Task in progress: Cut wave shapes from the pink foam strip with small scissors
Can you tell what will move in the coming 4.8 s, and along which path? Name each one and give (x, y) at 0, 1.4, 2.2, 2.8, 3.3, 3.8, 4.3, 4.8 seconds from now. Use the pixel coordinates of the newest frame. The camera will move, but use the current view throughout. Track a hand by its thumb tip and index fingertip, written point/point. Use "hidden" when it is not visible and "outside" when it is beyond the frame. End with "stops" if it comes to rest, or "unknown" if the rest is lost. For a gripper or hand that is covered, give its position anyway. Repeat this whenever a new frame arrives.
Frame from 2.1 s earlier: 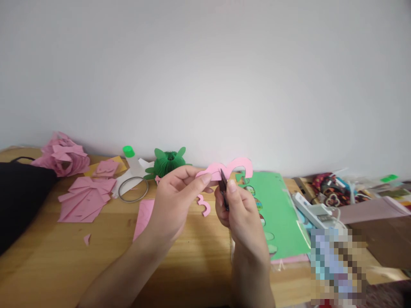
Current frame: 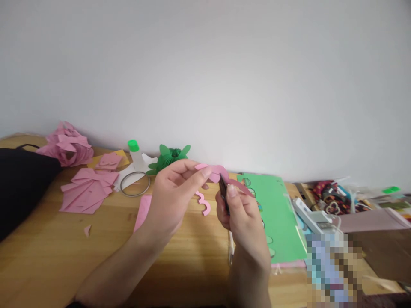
left hand: (211, 166)/(208, 173) (220, 178)/(218, 182) (219, 180)/(219, 182) (219, 178)/(218, 184) (218, 177)/(219, 184) (219, 179)/(221, 189) (217, 179)/(220, 188) (218, 182)/(221, 191)

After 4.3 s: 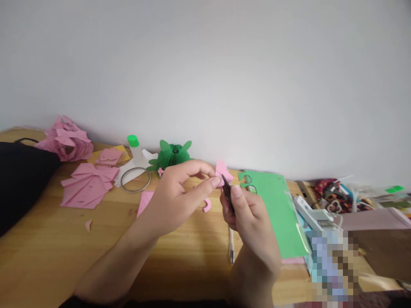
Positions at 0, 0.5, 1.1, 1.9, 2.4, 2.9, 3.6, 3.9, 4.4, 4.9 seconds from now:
small black thread scissors: (227, 191) (228, 192) (226, 192) (227, 193) (225, 194) (225, 193) (223, 194) (222, 194) (242, 187) (269, 185)
pink wave-shaped foam cutout: (222, 173) (222, 175) (222, 178) (221, 183) (220, 185) (217, 189) (210, 195) (207, 197) (210, 189) (214, 182)
left hand: (221, 177)/(223, 186) (221, 180)/(224, 189) (222, 184)/(221, 192) (223, 187)/(224, 195) (220, 187)/(221, 196) (218, 184)/(217, 199) (214, 186)/(211, 200) (210, 189)/(211, 198) (219, 181)/(217, 194) (223, 181)/(223, 181)
right hand: (232, 184)/(230, 215) (231, 184)/(231, 216) (229, 186)/(231, 217) (230, 189)/(233, 220) (229, 190)/(234, 220) (228, 188)/(232, 219) (225, 188)/(231, 219) (223, 187)/(231, 219) (244, 180)/(227, 203) (246, 184)/(246, 193)

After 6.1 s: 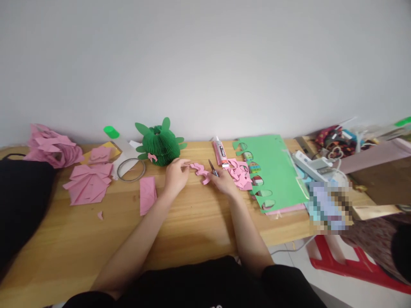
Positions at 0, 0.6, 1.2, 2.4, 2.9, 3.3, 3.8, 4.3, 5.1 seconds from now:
small black thread scissors: (213, 169) (210, 171) (213, 170) (215, 168) (215, 169) (220, 162) (219, 144) (235, 134) (235, 138)
pink foam strip with drawn waves: (148, 194) (148, 194) (148, 194) (149, 195) (147, 193) (137, 178) (154, 132) (166, 125) (168, 134)
left hand: (194, 164)/(192, 158) (196, 166)/(195, 160) (197, 167)/(196, 162) (149, 194)/(147, 179) (146, 191)/(144, 176) (132, 176)/(130, 160) (152, 135)/(117, 104) (132, 124)/(137, 132) (158, 133)/(163, 148)
right hand: (204, 173)/(205, 172) (202, 173)/(202, 174) (204, 173)/(205, 175) (206, 171)/(206, 168) (207, 170)/(207, 169) (212, 160)/(210, 171) (189, 149)/(202, 150) (209, 132)/(212, 145) (204, 137)/(209, 145)

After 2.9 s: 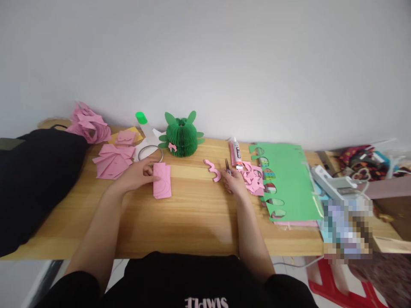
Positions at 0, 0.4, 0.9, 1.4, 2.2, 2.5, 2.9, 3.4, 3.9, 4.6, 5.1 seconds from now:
small black thread scissors: (228, 169) (236, 163) (249, 143) (268, 135) (268, 138) (272, 140) (273, 141) (272, 140) (253, 135) (226, 139) (226, 138)
pink foam strip with drawn waves: (162, 180) (159, 164) (192, 122) (205, 116) (206, 125) (210, 126) (217, 128) (215, 128) (190, 117) (184, 115) (187, 118)
left hand: (162, 178)/(161, 163) (155, 160)/(153, 146) (188, 124)/(162, 91) (174, 111)/(176, 119) (197, 123)/(198, 138) (207, 123)/(206, 153) (198, 123)/(203, 149) (211, 128)/(214, 151) (203, 119)/(211, 137) (200, 114)/(210, 127) (200, 117)/(210, 130)
right hand: (220, 168)/(219, 168) (228, 160)/(224, 170) (219, 143)/(229, 146) (243, 129)/(240, 143) (238, 133)/(238, 142) (241, 134)/(235, 143) (235, 136)/(236, 149) (232, 136)/(233, 146) (262, 130)/(230, 137) (232, 134)/(211, 157) (234, 132)/(214, 156)

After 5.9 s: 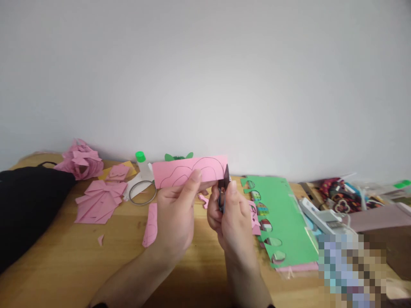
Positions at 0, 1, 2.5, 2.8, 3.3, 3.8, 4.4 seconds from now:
left hand: (200, 170)/(210, 178) (200, 169)/(210, 180) (203, 172)/(208, 195) (204, 172)/(207, 198) (208, 174)/(201, 206) (208, 174)/(201, 205) (209, 175)/(212, 195)
right hand: (229, 180)/(212, 200) (229, 182)/(217, 203) (231, 182)/(223, 206) (231, 182)/(224, 206) (233, 183)/(226, 208) (232, 182)/(227, 209) (231, 185)/(229, 211)

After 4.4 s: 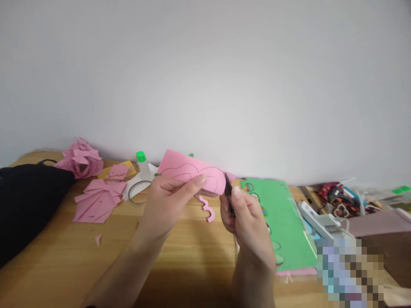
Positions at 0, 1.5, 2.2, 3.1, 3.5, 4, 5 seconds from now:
small black thread scissors: (229, 191) (227, 193) (227, 194) (224, 197) stops
pink foam strip with drawn waves: (194, 172) (191, 173) (191, 174) (193, 177) (193, 177) (193, 177) (196, 181)
left hand: (209, 176)/(212, 196) (205, 180)/(211, 196) (207, 182)/(212, 198) (201, 187)/(203, 207) (202, 186)/(205, 205) (202, 187)/(205, 206) (205, 192)/(205, 214)
right hand: (230, 187)/(228, 213) (231, 189)/(230, 216) (230, 190)/(228, 216) (227, 191)/(229, 219) (226, 191)/(229, 218) (225, 191)/(230, 220) (224, 192)/(230, 221)

